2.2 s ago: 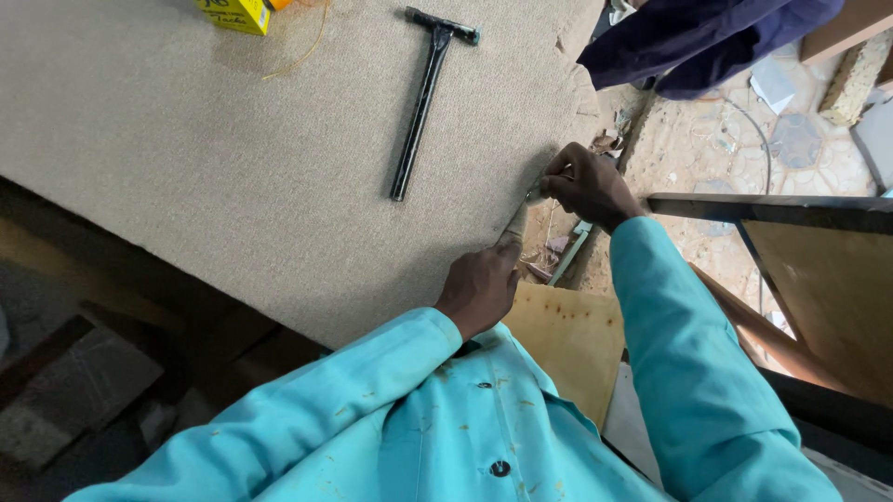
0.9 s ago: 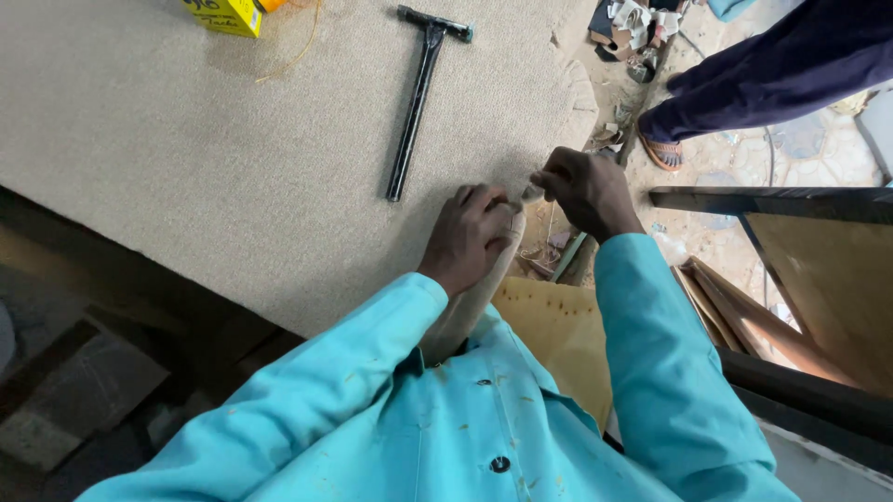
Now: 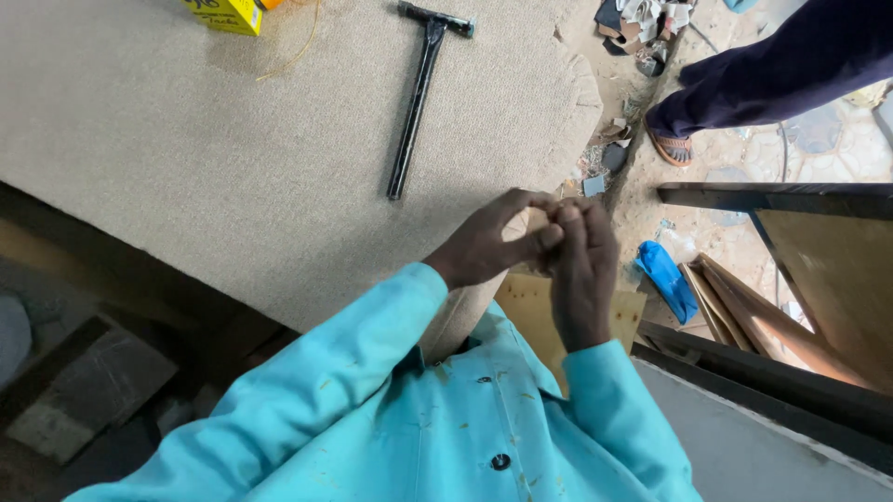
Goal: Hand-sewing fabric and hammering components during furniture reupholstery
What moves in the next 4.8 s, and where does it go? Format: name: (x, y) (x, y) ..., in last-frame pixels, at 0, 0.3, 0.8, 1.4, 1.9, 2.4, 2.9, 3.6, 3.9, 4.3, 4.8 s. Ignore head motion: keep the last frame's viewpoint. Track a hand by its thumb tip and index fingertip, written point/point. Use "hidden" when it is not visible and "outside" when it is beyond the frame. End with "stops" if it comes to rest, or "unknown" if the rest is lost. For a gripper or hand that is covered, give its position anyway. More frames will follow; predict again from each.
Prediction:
curved sewing needle: (553, 205) (667, 214) (574, 126) (538, 188) (537, 187) (533, 185) (527, 191) (519, 208) (521, 195) (513, 207) (465, 217)
length of yellow sewing thread: hidden (558, 255) (472, 255) (482, 278) (480, 277) (541, 316) hidden hidden hidden hidden (529, 196)
left hand: (560, 237)/(556, 208) (541, 273)/(505, 257) (454, 249)/(438, 264) (464, 324)/(437, 337) (466, 324)/(432, 335) (545, 398)/(508, 391) (499, 238)/(497, 217) (500, 239)/(502, 215) (505, 249)/(502, 216) (504, 236)/(500, 226) (487, 235)/(479, 239)
right hand: (571, 209)/(554, 214) (691, 222)/(672, 225) (599, 132)/(591, 108) (547, 188)/(544, 187) (551, 181)/(545, 182) (544, 182)/(536, 185) (530, 189)/(537, 180) (526, 199)/(528, 190) (529, 196)/(530, 192) (517, 195)/(524, 193) (486, 250)/(481, 244)

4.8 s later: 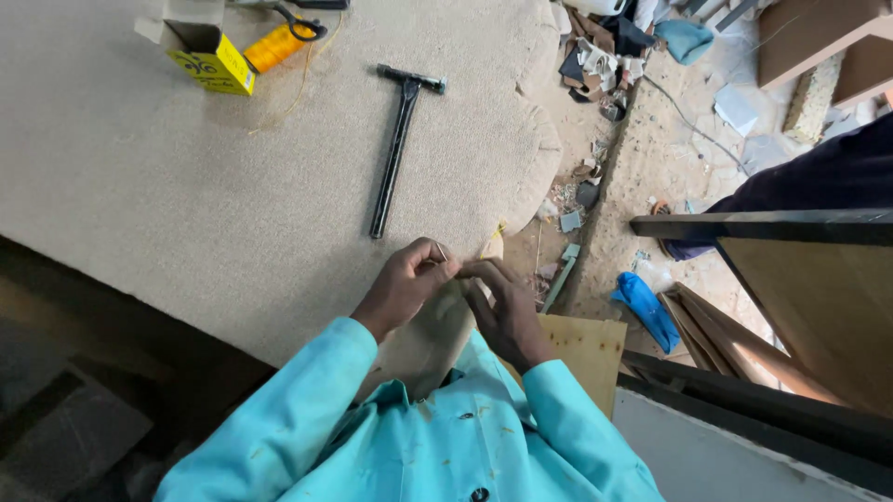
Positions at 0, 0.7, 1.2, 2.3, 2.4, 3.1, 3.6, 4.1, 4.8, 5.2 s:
curved sewing needle: (442, 252) (608, 111) (549, 225) (498, 230) (498, 230) (494, 244) (488, 253) (485, 254) (537, 254) (653, 202)
length of yellow sewing thread: (500, 231) (499, 237) (474, 265) (500, 264) (493, 268) (503, 262) (496, 266) (496, 261) (495, 251) (548, 294)
left hand: (462, 269)/(456, 272) (515, 282)/(502, 277) (461, 285)/(450, 294) (501, 360)/(493, 307) (504, 383)/(501, 354) (473, 268)/(478, 258) (475, 276)/(474, 267) (476, 278)/(477, 271) (527, 298)/(533, 274) (495, 301)/(460, 310)
right hand: (462, 282)/(458, 277) (613, 129)/(601, 133) (557, 242)/(553, 231) (507, 229)/(503, 228) (505, 231)/(501, 230) (502, 236)/(507, 230) (503, 249)/(503, 243) (494, 241)/(498, 245) (560, 265)/(538, 266) (689, 218)/(666, 218)

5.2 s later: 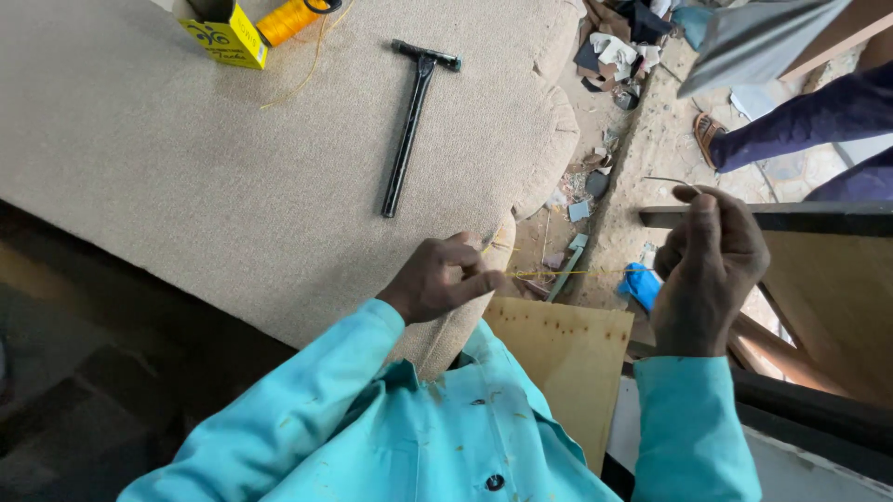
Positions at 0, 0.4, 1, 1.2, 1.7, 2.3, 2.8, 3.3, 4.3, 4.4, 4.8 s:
curved sewing needle: (671, 180) (863, 154) (557, 216) (524, 230) (503, 225) (500, 228) (498, 231) (492, 235) (489, 240) (487, 246) (477, 256)
length of yellow sewing thread: (558, 273) (612, 242) (482, 271) (473, 275) (475, 274) (483, 263) (516, 259) (514, 262) hidden hidden hidden
left hand: (504, 280)/(467, 289) (431, 214)/(423, 244) (452, 297)/(428, 307) (453, 305)/(427, 317) (459, 310)/(440, 314) (492, 285)/(490, 295) (474, 275)/(473, 269) (474, 271)/(474, 260) (481, 270)/(480, 260) (483, 262)/(476, 264) (477, 260)/(474, 259)
right hand: (709, 196)/(684, 197) (892, 184)/(860, 181) (585, 213)/(587, 205) (539, 225)/(537, 224) (516, 220)/(513, 219) (514, 219)/(509, 218) (504, 222)/(511, 218) (502, 214)/(505, 210) (492, 223)/(501, 230) (489, 233)/(496, 226) (479, 267)/(479, 249)

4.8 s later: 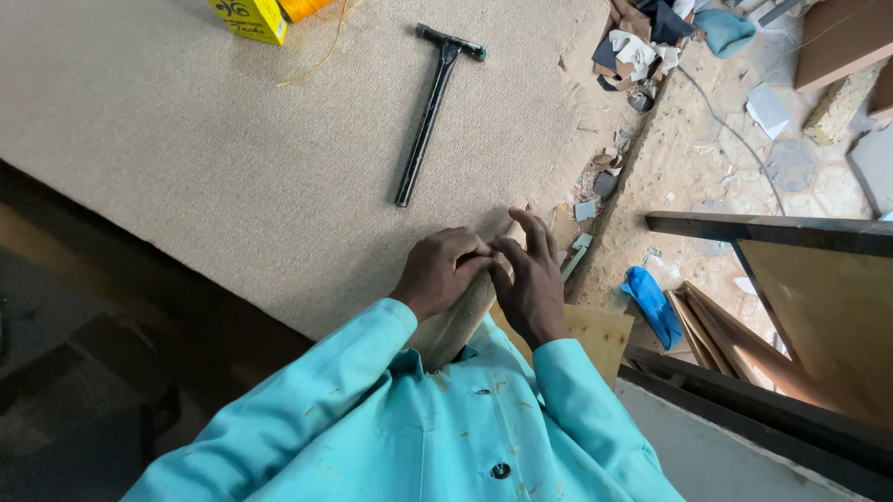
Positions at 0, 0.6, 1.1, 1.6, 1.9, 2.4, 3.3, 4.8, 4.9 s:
curved sewing needle: (491, 252) (480, 242) (510, 228) (529, 217) (584, 200) (551, 214) (515, 229) (508, 232) (506, 233)
length of yellow sewing thread: hidden (514, 231) (503, 243) (511, 235) (555, 274) (603, 223) (495, 257) hidden hidden
left hand: (492, 256)/(489, 255) (484, 227)/(477, 245) (519, 311)/(518, 270) (520, 284)/(492, 283) (525, 276)/(487, 278) (451, 194)/(438, 220) (492, 295)/(475, 294) (484, 256)/(492, 245) (483, 255)/(491, 244)
right hand: (492, 263)/(494, 246) (486, 254)/(482, 251) (537, 235)/(528, 239) (548, 226)/(539, 228) (631, 206)/(620, 207) unknown

